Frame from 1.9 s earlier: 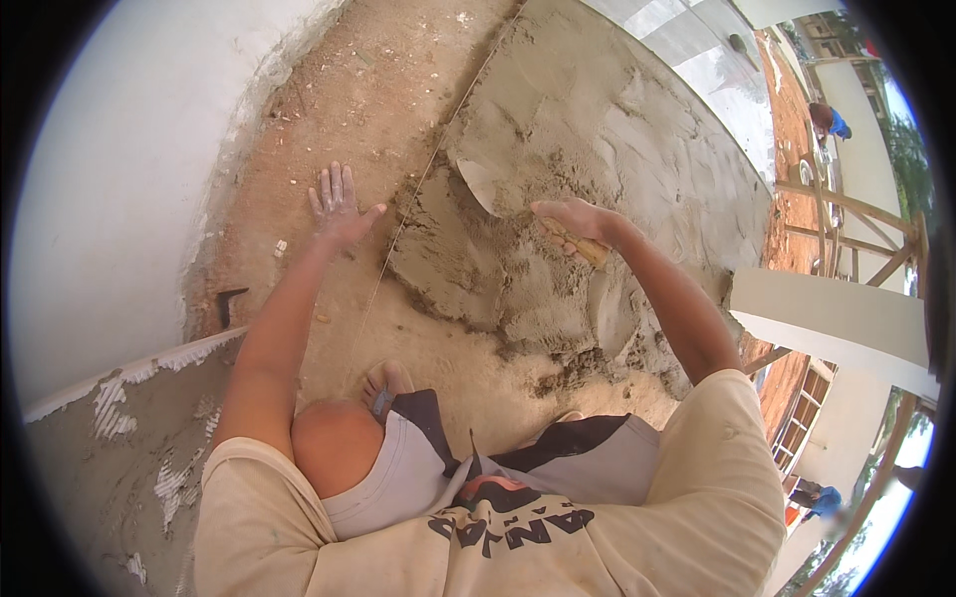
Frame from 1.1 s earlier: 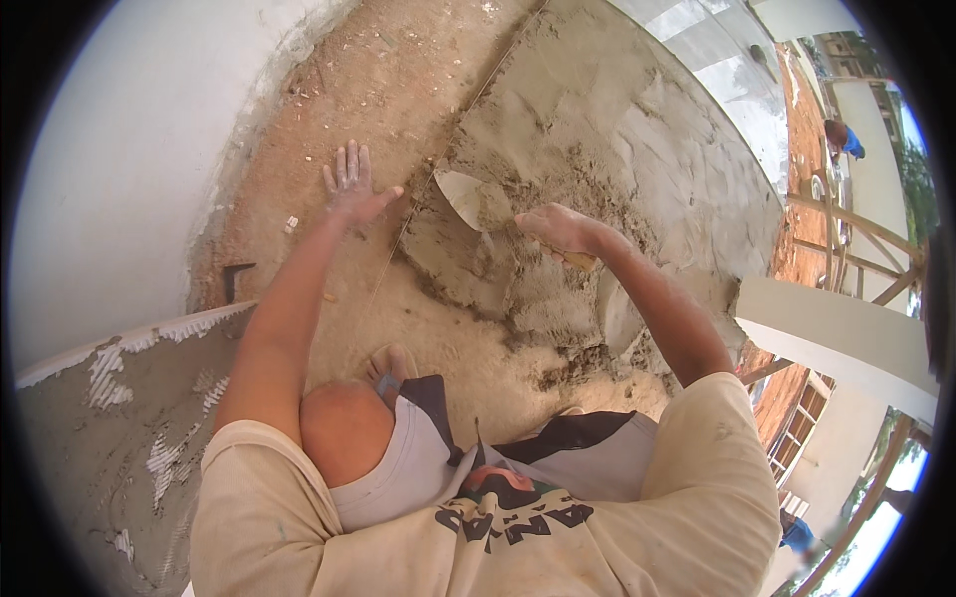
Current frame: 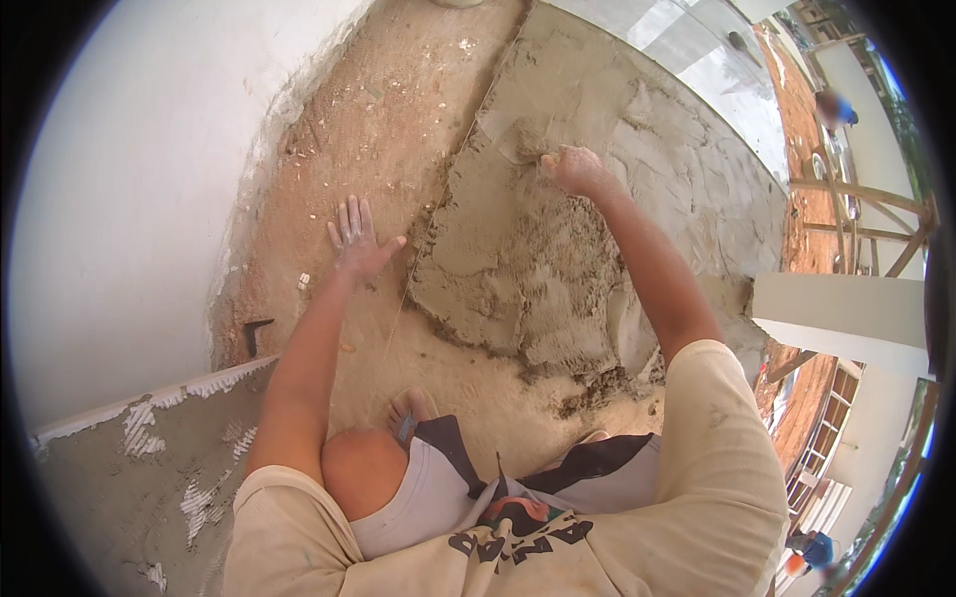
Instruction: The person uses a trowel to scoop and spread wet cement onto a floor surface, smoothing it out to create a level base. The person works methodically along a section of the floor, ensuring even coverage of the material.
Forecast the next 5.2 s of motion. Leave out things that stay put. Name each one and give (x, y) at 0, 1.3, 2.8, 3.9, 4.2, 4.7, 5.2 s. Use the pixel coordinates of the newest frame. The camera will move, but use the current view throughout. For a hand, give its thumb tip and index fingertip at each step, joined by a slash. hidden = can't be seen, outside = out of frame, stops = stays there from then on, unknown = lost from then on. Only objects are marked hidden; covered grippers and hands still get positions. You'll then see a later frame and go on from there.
pointed steel trowel with wooden handle: (536, 152) (518, 287) (571, 222) (618, 331) (629, 363) (665, 308) (680, 403)
right hand: (545, 157)/(565, 154) (546, 296)/(563, 315) (581, 253)/(587, 260) (646, 327)/(648, 342) (654, 380)/(647, 399) (650, 313)/(650, 328) (662, 409)/(652, 417)

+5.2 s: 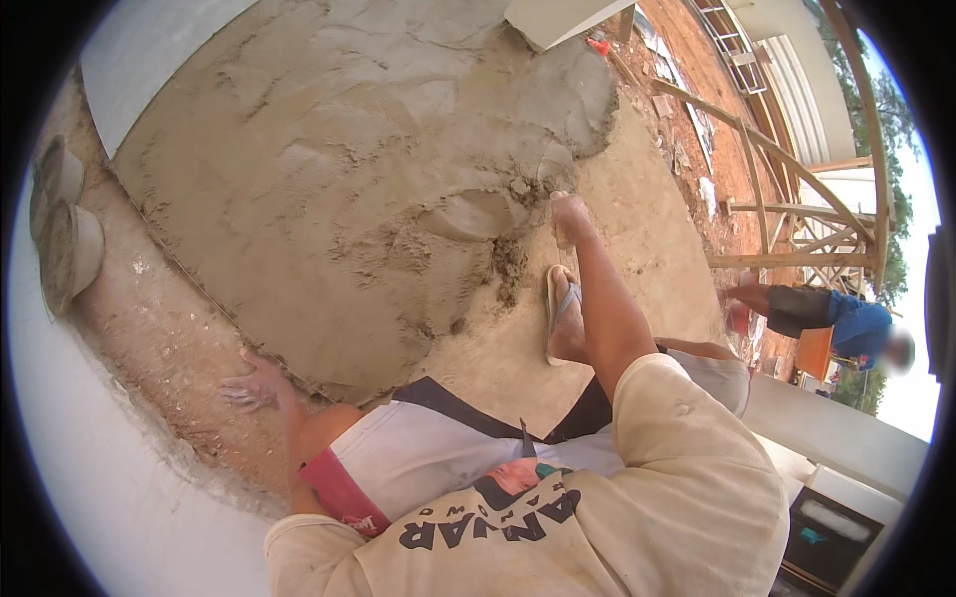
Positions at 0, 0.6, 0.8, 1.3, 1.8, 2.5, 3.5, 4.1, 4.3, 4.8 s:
pointed steel trowel with wooden handle: (557, 175) (463, 265) (468, 211) (436, 336) (406, 294) (458, 195) (350, 189) (343, 241) (350, 208) (263, 219)
right hand: (551, 197)/(553, 208) (499, 281)/(504, 299) (500, 235)/(501, 255) (473, 344)/(481, 327) (444, 292)/(470, 300) (468, 207)/(490, 206) (364, 207)/(373, 234) (373, 249)/(396, 249) (366, 222)/(387, 212) (284, 246)/(306, 233)

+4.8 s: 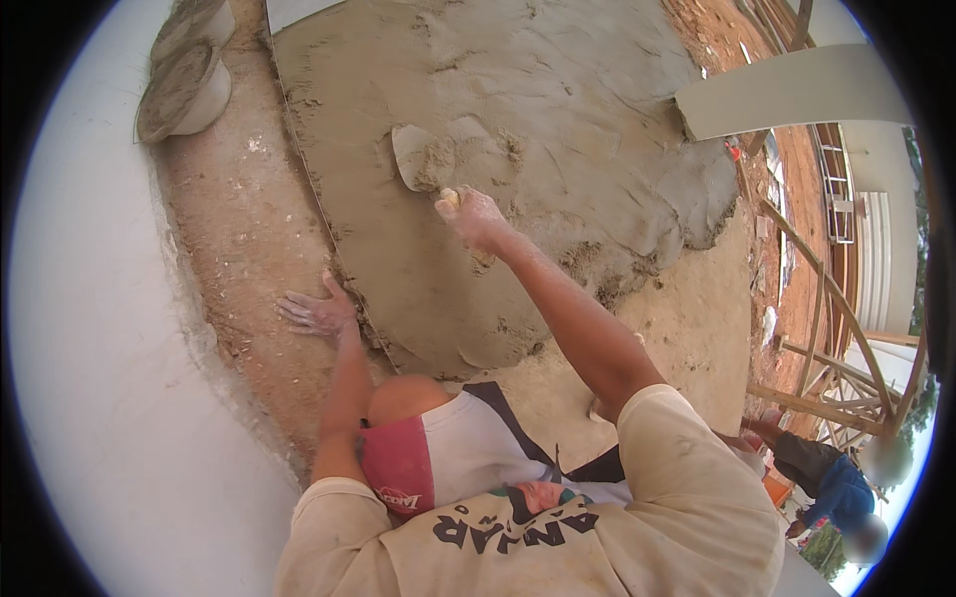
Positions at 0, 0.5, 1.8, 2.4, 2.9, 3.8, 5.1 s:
pointed steel trowel with wooden handle: (429, 167) (480, 142) (568, 152) (411, 107) (492, 87) (667, 145) (638, 139)
right hand: (440, 201)/(458, 201) (473, 162)/(491, 158) (576, 169)/(590, 175) (431, 127)/(450, 123) (507, 106)/(520, 112) (667, 163)/(659, 179) (650, 157)/(642, 160)

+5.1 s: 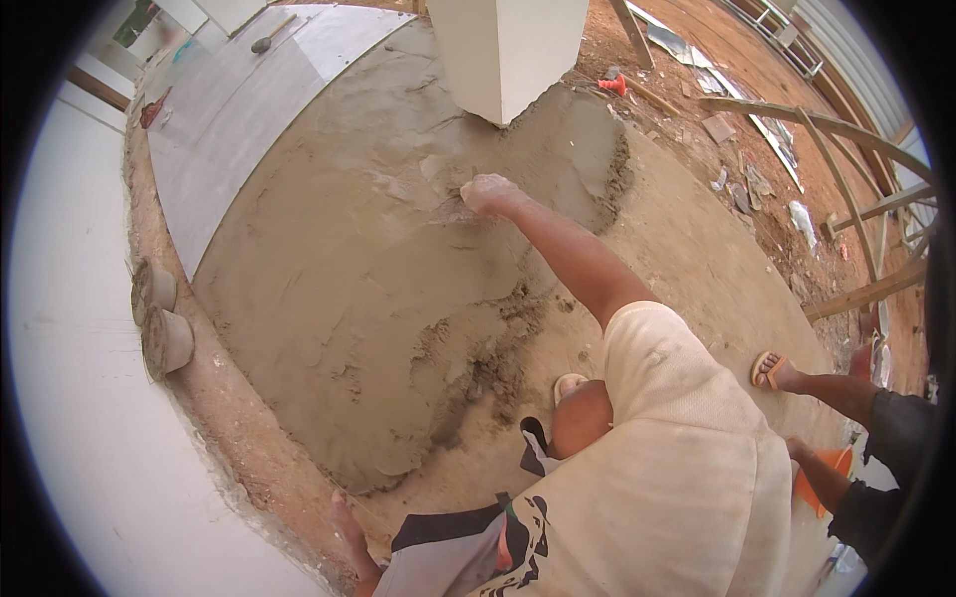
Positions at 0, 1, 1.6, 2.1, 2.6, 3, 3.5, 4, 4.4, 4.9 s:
pointed steel trowel with wooden handle: (448, 184) (467, 280) (507, 323) (455, 423) (445, 425) (529, 252) (653, 100) (618, 86) (578, 105) (560, 113)
left hand: (336, 498)/(338, 490) (402, 503)/(405, 501) (443, 507)/(445, 507) (444, 483)/(446, 482) (386, 451)/(396, 451) (360, 431)/(368, 423) (350, 389)/(345, 378) (395, 339)/(376, 322) (416, 344)/(394, 323) (433, 339)/(408, 310)
right hand: (468, 190)/(477, 195) (512, 311)/(516, 284) (546, 356)/(543, 331) (492, 430)/(487, 412) (495, 438)/(501, 435) (573, 295)/(564, 290) (649, 146)/(656, 138) (623, 122)/(627, 116) (582, 120)/(581, 132) (571, 130)/(573, 144)

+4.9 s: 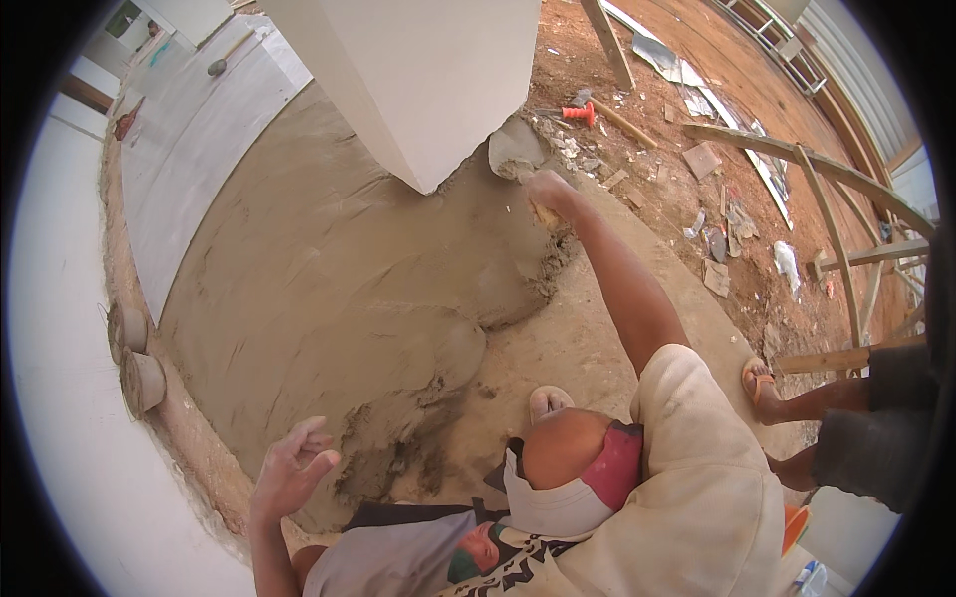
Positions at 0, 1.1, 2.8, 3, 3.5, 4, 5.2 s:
pointed steel trowel with wooden handle: (514, 160) (477, 350) (511, 210) (527, 201) (526, 184) (580, 137) (490, 225)
left hand: (334, 457)/(317, 421) (319, 489)/(304, 446) (330, 490)/(303, 437) (332, 480)/(307, 425) (321, 487)/(296, 438) (326, 464)/(304, 416) (324, 489)/(288, 425)
right hand: (524, 181)/(527, 196) (529, 374)/(521, 343) (546, 237)/(557, 217) (547, 216)/(559, 198) (556, 192)/(566, 190) (589, 155)/(600, 166) (518, 235)/(533, 224)

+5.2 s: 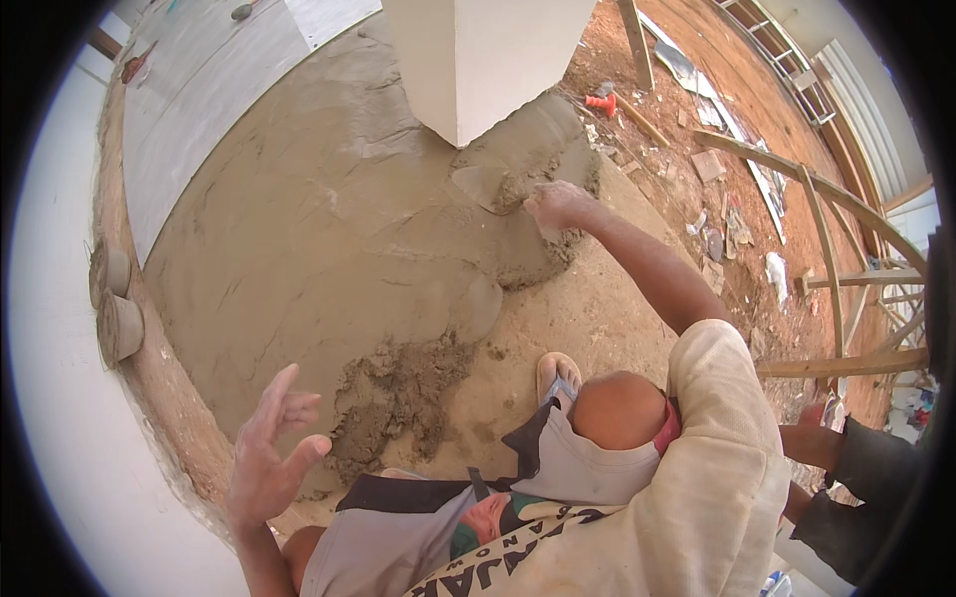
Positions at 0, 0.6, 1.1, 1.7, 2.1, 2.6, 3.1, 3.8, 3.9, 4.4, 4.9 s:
pointed steel trowel with wooden handle: (500, 191) (566, 137) (528, 150) (501, 186) (465, 215) (467, 184) (394, 184) (443, 237) (520, 250) hidden hidden
left hand: (331, 442)/(290, 368) (323, 432)/(278, 371) (318, 426)/(276, 366) (325, 440)/(282, 360) (329, 455)/(276, 373) (331, 458)/(276, 374) (328, 450)/(279, 370) (310, 456)/(264, 373) (304, 450)/(265, 373) (356, 435)/(321, 405) outside
right hand: (529, 202)/(541, 195) (579, 143)/(592, 150) (546, 162)/(552, 181) (514, 204)/(529, 227) (491, 223)/(510, 241) (482, 210)/(499, 230) (412, 191)/(430, 210) (480, 255)/(494, 267) (545, 287)/(550, 296) (666, 416)/(663, 424) (788, 303)/(772, 310)

